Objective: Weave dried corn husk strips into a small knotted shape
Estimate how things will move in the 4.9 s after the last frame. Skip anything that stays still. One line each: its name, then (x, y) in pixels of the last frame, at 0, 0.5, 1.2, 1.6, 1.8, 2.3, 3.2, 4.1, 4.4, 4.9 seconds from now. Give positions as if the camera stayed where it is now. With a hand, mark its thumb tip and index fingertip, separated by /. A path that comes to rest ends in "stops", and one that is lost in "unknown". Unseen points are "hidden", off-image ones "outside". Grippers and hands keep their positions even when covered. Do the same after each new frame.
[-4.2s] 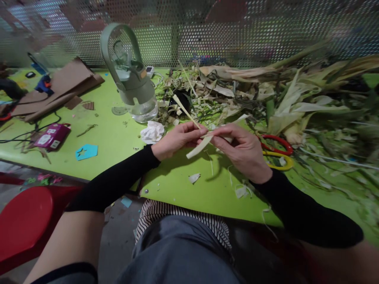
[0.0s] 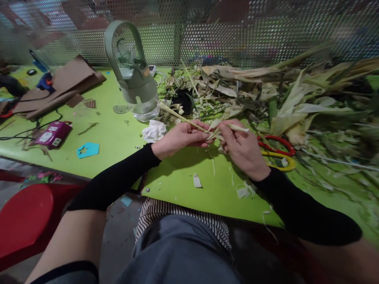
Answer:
knotted corn husk strips: (212, 133) (202, 124) (207, 132) (205, 138) (211, 138) (209, 132) (208, 139) (216, 139) (213, 140) (211, 139)
left hand: (210, 135)/(210, 132) (201, 125)/(196, 122) (214, 138)/(209, 142) (208, 144)/(203, 144) (218, 155)/(210, 149) (222, 145)/(213, 147) (223, 155)/(213, 152) (216, 145)/(217, 149) (214, 143)/(213, 147) (209, 139)/(212, 142)
right hand: (217, 125)/(214, 131) (207, 135)/(209, 142) (207, 134)/(209, 133) (206, 143)/(210, 148) (205, 144)/(205, 150) (210, 136)/(212, 134) (208, 138)/(207, 138) (219, 133)/(229, 93) (217, 135)/(222, 146) (215, 139)/(216, 145)

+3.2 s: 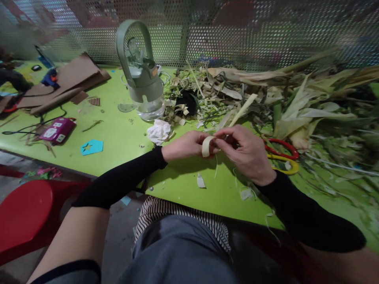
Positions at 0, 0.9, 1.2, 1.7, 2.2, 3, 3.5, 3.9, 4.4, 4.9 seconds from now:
knotted corn husk strips: (213, 140) (222, 140) (219, 141) (217, 141) (218, 141) (215, 141) (218, 139) stops
left hand: (228, 157)/(218, 153) (222, 146)/(222, 150) (219, 145)/(218, 148) (214, 140)/(217, 144) (219, 146)/(221, 143) (218, 147)/(219, 148) (221, 142)/(220, 145) (223, 141)/(222, 142) (221, 139)/(224, 143) (218, 142)/(222, 144)
right hand: (214, 139)/(213, 139) (226, 134)/(238, 95) (224, 137)/(228, 148) (221, 141)/(221, 146) (222, 139)/(225, 143) (220, 141)/(220, 142) (220, 139)/(218, 142) (225, 140)/(217, 143) (223, 143)/(218, 148) (221, 140)/(222, 140)

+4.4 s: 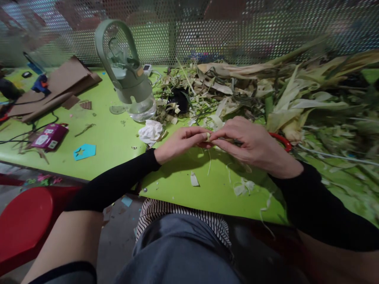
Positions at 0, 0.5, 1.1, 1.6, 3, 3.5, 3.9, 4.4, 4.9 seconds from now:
knotted corn husk strips: (209, 136) (211, 136) (212, 134) (212, 132) (223, 128) (212, 131) (205, 132) (210, 128) (214, 131)
left hand: (211, 135)/(215, 139) (209, 138)/(213, 140) (212, 133)/(210, 139) (210, 132)/(211, 138) (207, 137)/(209, 134) (215, 138)/(212, 140) (212, 135)/(208, 142) (208, 122)/(213, 137) (215, 131)/(211, 142)
right hand: (212, 140)/(209, 144) (211, 137)/(212, 136) (216, 128)/(216, 132) (215, 126)/(217, 127) (241, 98)/(233, 114) (210, 125)/(208, 127) (204, 130)/(204, 132) (217, 118)/(217, 124) (229, 108)/(221, 116)

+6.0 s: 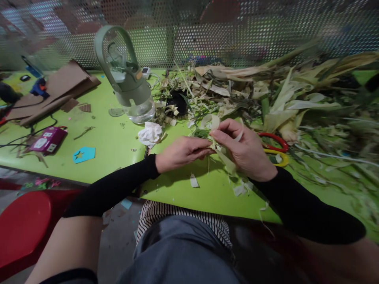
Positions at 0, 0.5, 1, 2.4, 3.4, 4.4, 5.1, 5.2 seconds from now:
knotted corn husk strips: (214, 142) (211, 137) (210, 137) (201, 137) (212, 143) (206, 136) stops
left hand: (219, 149)/(202, 159) (219, 138)/(209, 146) (222, 147)/(207, 149) (209, 130)/(199, 138) (215, 153)/(208, 161) (205, 135)/(202, 143) (205, 129)/(198, 136) (203, 126)/(197, 135)
right hand: (205, 130)/(214, 136) (229, 117)/(228, 141) (223, 118)/(225, 140) (199, 141)/(212, 152) (203, 131)/(212, 138) (204, 131)/(209, 138) (203, 131)/(209, 140) (204, 131)/(210, 141)

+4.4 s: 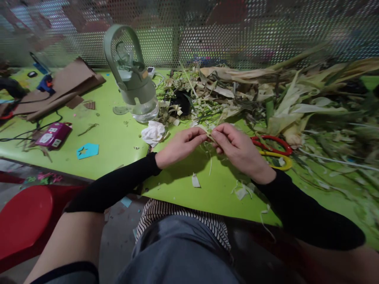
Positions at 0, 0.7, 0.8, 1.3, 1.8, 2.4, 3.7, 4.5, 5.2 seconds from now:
knotted corn husk strips: (208, 136) (206, 135) (206, 135) (207, 135) (211, 130) (211, 125) (212, 134) stops
left hand: (208, 135)/(204, 143) (208, 130)/(201, 136) (206, 127)/(200, 135) (207, 127)/(202, 134) (213, 129)/(208, 131) (212, 126)/(204, 131) (213, 137)/(210, 135) (212, 133)/(206, 134) (210, 126)/(202, 134)
right hand: (207, 131)/(211, 138) (207, 131)/(212, 140) (207, 132)/(213, 142) (209, 132)/(214, 141) (213, 125)/(217, 133) (213, 125)/(215, 130) (212, 130)/(214, 134) (208, 135)/(212, 143) (217, 130)/(219, 141)

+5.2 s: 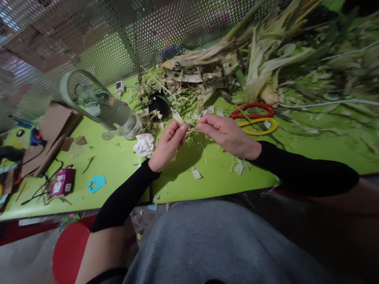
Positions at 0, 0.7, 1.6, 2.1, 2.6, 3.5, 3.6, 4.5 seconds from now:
knotted corn husk strips: (190, 129) (193, 128) (193, 128) (193, 129) (194, 131) (195, 124) (194, 123) (189, 119)
left hand: (188, 122)/(184, 132) (196, 126)/(192, 130) (193, 127)/(195, 136) (193, 132)/(195, 133) (193, 133)/(195, 135) (194, 128)/(192, 131) (194, 128)/(194, 121) (189, 119)/(186, 120)
right hand: (195, 124)/(201, 133) (194, 129)/(203, 130) (195, 135)/(202, 140) (194, 132)/(200, 141) (195, 137)/(207, 145) (199, 128)/(194, 129) (198, 129)/(193, 130) (191, 135)/(195, 131)

